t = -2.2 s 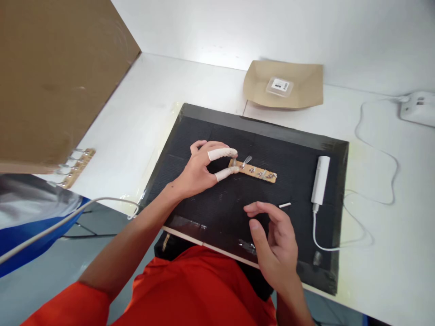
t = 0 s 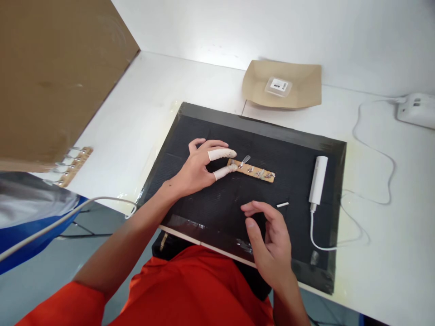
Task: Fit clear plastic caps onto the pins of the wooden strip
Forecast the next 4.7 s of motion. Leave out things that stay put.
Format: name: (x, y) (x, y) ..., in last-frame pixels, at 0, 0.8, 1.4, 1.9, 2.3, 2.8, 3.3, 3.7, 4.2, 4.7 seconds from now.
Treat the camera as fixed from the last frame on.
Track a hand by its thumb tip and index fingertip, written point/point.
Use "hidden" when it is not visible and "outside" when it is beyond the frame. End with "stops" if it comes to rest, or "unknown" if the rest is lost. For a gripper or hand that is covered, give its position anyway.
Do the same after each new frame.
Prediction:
left hand: (232, 166)/(234, 157) (234, 161)/(233, 160) (229, 159)/(236, 161) (237, 171)/(235, 162) (236, 169)/(235, 165) (234, 168)/(234, 165) (237, 171)/(233, 167) (237, 169)/(233, 164) (238, 165)/(232, 163) (238, 180)/(235, 162)

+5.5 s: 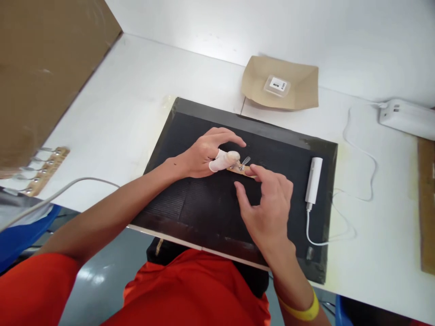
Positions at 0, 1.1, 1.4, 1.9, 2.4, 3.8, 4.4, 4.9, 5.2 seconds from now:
left hand: (238, 158)/(238, 164) (234, 146)/(241, 161) (232, 149)/(239, 149) (236, 175)/(239, 162) (236, 172)/(240, 165) unknown
right hand: (243, 182)/(246, 167) (234, 178)/(236, 162) (235, 177)/(241, 160) (239, 175)/(246, 159) (243, 176)/(251, 161) (225, 255)/(235, 232) (267, 219)/(307, 190) (220, 165)/(202, 117) (214, 157)/(190, 122)

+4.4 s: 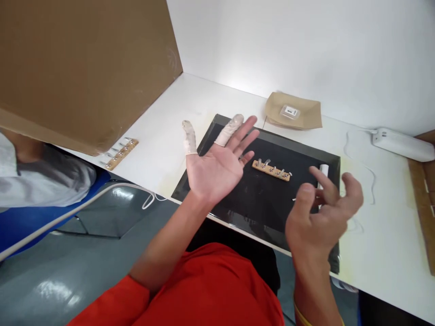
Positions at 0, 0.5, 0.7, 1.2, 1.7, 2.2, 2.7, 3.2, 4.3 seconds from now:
clear plastic cap: hidden (240, 152) (240, 152) (256, 137) (279, 149) (277, 148) (273, 148) (273, 150) (292, 168)
left hand: (188, 120)/(245, 114) (221, 85)/(244, 89) (226, 97)/(239, 94) (224, 91)/(239, 87) (233, 80)/(241, 94) (226, 79)/(242, 95) (223, 82)/(243, 96) (225, 80)/(241, 97) (220, 80)/(245, 97)
right hand: (294, 183)/(320, 164) (251, 157)/(245, 121) (243, 154)/(230, 126) (255, 140)/(248, 112) (291, 145)/(285, 146) (286, 147)/(282, 127) (283, 151)/(280, 125) (278, 152)/(271, 123) (298, 174)/(311, 134)

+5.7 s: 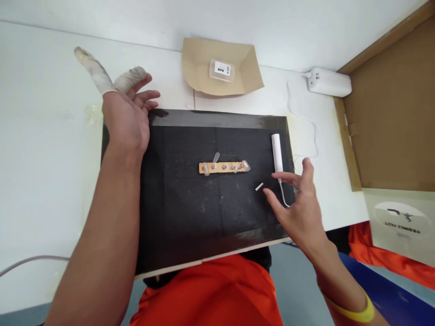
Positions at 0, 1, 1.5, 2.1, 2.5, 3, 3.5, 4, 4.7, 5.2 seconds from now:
clear plastic cap: hidden hidden hidden hidden (291, 215) (291, 215) (305, 224) (279, 210) (273, 214) (274, 213)
right hand: (266, 188)/(303, 154) (250, 169)/(262, 132) (249, 168)/(261, 130) (257, 171)/(271, 130) (304, 211)/(354, 177) (294, 217)/(329, 200) (304, 216)/(347, 210) (281, 211)/(310, 208) (272, 216)/(301, 189) (274, 213)/(305, 181)

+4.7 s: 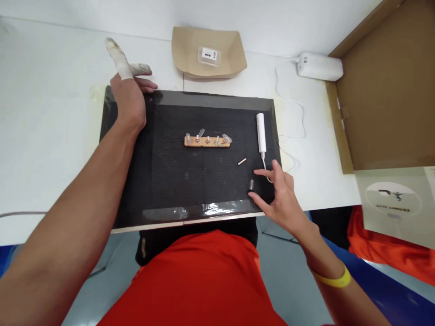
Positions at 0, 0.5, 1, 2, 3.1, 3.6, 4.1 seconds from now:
clear plastic cap: (201, 133) (201, 133) (201, 133) (201, 133) (201, 133) (201, 133) (195, 116)
clear plastic cap: (251, 185) (252, 183) (214, 144) (208, 137) stops
left hand: (93, 38)/(147, 70) (89, 38)/(146, 69) (96, 39)/(150, 72) (97, 35)/(150, 70) (190, 97)/(192, 99) (211, 130)/(208, 119) (201, 107)/(196, 102)
right hand: (253, 191)/(274, 157) (254, 186)/(277, 148) (216, 147)/(232, 82) (206, 142)/(212, 87) (246, 158)/(282, 107) (256, 166)/(290, 128) unknown

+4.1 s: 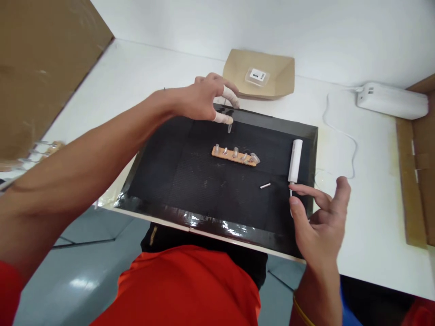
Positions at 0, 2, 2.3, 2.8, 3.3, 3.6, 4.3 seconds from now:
clear plastic cap: (229, 129) hidden (190, 141) (189, 142) (188, 143) (186, 143) (183, 143)
left hand: (237, 122)/(234, 116) (201, 139)/(196, 137) (195, 147)/(190, 139) (194, 148)/(190, 140) (187, 148)/(183, 142) (194, 155)/(192, 145) (188, 147)/(180, 146)

